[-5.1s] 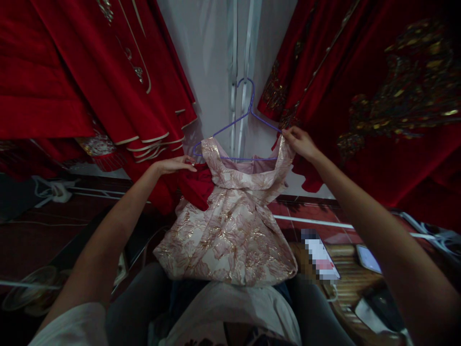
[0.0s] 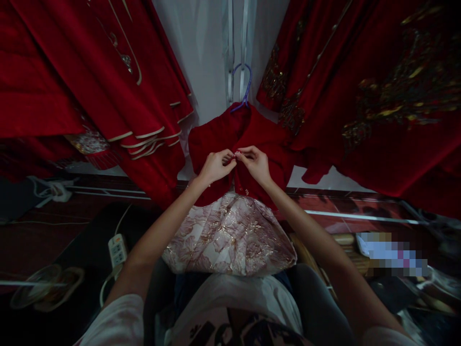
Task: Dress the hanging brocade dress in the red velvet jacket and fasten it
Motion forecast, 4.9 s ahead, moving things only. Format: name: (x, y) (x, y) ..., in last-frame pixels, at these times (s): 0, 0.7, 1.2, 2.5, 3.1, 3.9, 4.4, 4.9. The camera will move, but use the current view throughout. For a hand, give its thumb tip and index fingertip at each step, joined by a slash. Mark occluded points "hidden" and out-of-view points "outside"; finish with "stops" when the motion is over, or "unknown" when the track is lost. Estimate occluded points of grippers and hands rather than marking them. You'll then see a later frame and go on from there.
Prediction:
left hand: (235, 162)/(237, 159) (237, 159)/(237, 161) (235, 162)/(242, 158) (235, 178)/(234, 173) (239, 181)/(240, 180) (220, 167)/(215, 165) (218, 168)/(216, 164) (221, 166)/(219, 160)
right hand: (238, 154)/(238, 151) (239, 156)/(240, 149) (233, 173)/(250, 144) (243, 185)/(240, 172) (241, 185)/(246, 179) (244, 180)/(244, 179) (226, 165)/(223, 162) (225, 161)/(221, 159)

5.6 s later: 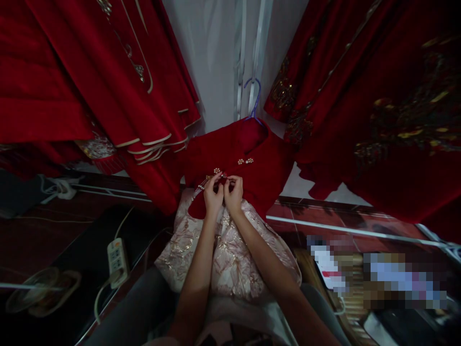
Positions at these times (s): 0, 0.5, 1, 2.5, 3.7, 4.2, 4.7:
left hand: (221, 185)/(222, 174) (221, 188)/(216, 177) (235, 193)/(231, 180) (242, 211)/(241, 181) unknown
right hand: (229, 182)/(229, 179) (241, 197)/(239, 196) (243, 200)/(252, 188) (246, 210)/(249, 207) (229, 201)/(229, 199) (223, 198)/(222, 196) (226, 199)/(225, 196)

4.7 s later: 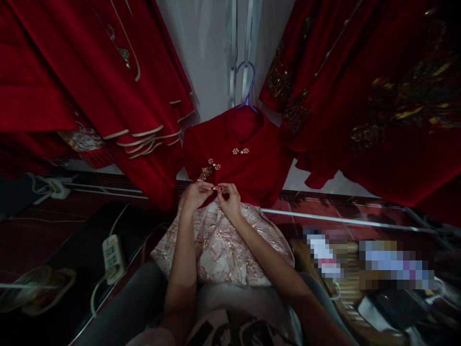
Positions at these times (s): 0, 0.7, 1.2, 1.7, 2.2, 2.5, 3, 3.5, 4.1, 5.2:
red velvet jacket: (236, 157) (237, 158) (237, 157) (237, 157) (238, 156) (240, 156) (246, 156) (248, 159) (249, 158) (250, 123)
right hand: (221, 191)/(220, 187) (226, 192)/(224, 187) (225, 192)/(222, 188) (233, 197)/(232, 194) (235, 198)/(234, 195) (234, 197)/(234, 194) (233, 196)/(237, 200) (233, 197)/(237, 200) (227, 198)/(232, 198) (291, 122)/(287, 128)

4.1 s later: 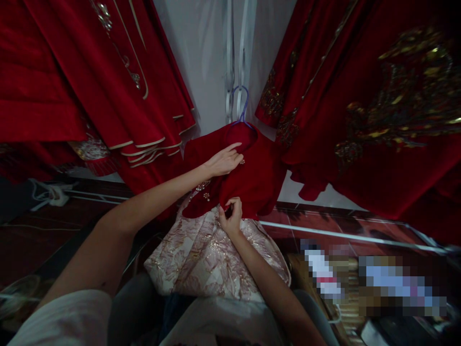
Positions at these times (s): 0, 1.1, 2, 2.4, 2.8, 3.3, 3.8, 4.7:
red velvet jacket: (237, 170) (238, 141) (186, 213) stops
pink and gold brocade dress: (218, 244) (218, 244) (226, 235) (225, 235) (226, 233) (226, 238) stops
left hand: (238, 161)/(237, 162) (183, 137)/(184, 132) (203, 166)/(188, 140) (203, 144)/(204, 146) (191, 162)/(184, 166) (238, 175)/(236, 178) (239, 177)/(240, 180) (238, 176)/(240, 178)
right hand: (222, 208)/(227, 208) (281, 138)/(279, 143) (283, 140)/(286, 154) (282, 146)/(282, 147) (295, 161)/(295, 164) (283, 153)/(284, 153) (306, 154)/(307, 153) (309, 151)/(307, 151)

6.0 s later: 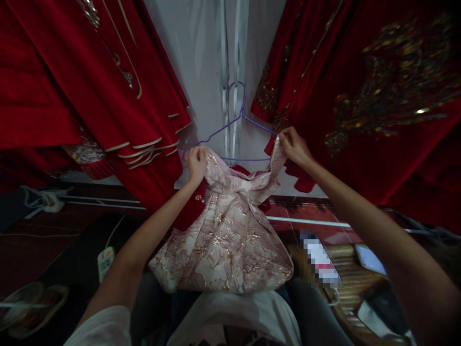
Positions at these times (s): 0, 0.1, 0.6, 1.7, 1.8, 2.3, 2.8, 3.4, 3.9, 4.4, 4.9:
red velvet jacket: (192, 207) (192, 207) (192, 207) (203, 151) (215, 150) (211, 161) (206, 152) (233, 146) stops
left hand: (203, 150)/(207, 153) (190, 153)/(194, 157) (202, 139)/(204, 143) (208, 124)/(204, 126) (216, 125)/(213, 126) (210, 135)/(206, 139) (201, 137)/(203, 135) (207, 147)/(205, 149) (210, 151)/(208, 153) (206, 159)/(201, 153) (212, 156)/(211, 149)
right hand: (281, 135)/(279, 134) (282, 134)/(280, 134) (282, 135)/(279, 134) (281, 133)/(280, 136) (279, 136)/(279, 140) (255, 146)/(264, 152) (238, 153)/(245, 151) (268, 128)/(269, 123) (291, 158)/(294, 150) (275, 151)/(279, 151) (262, 152)/(262, 155)

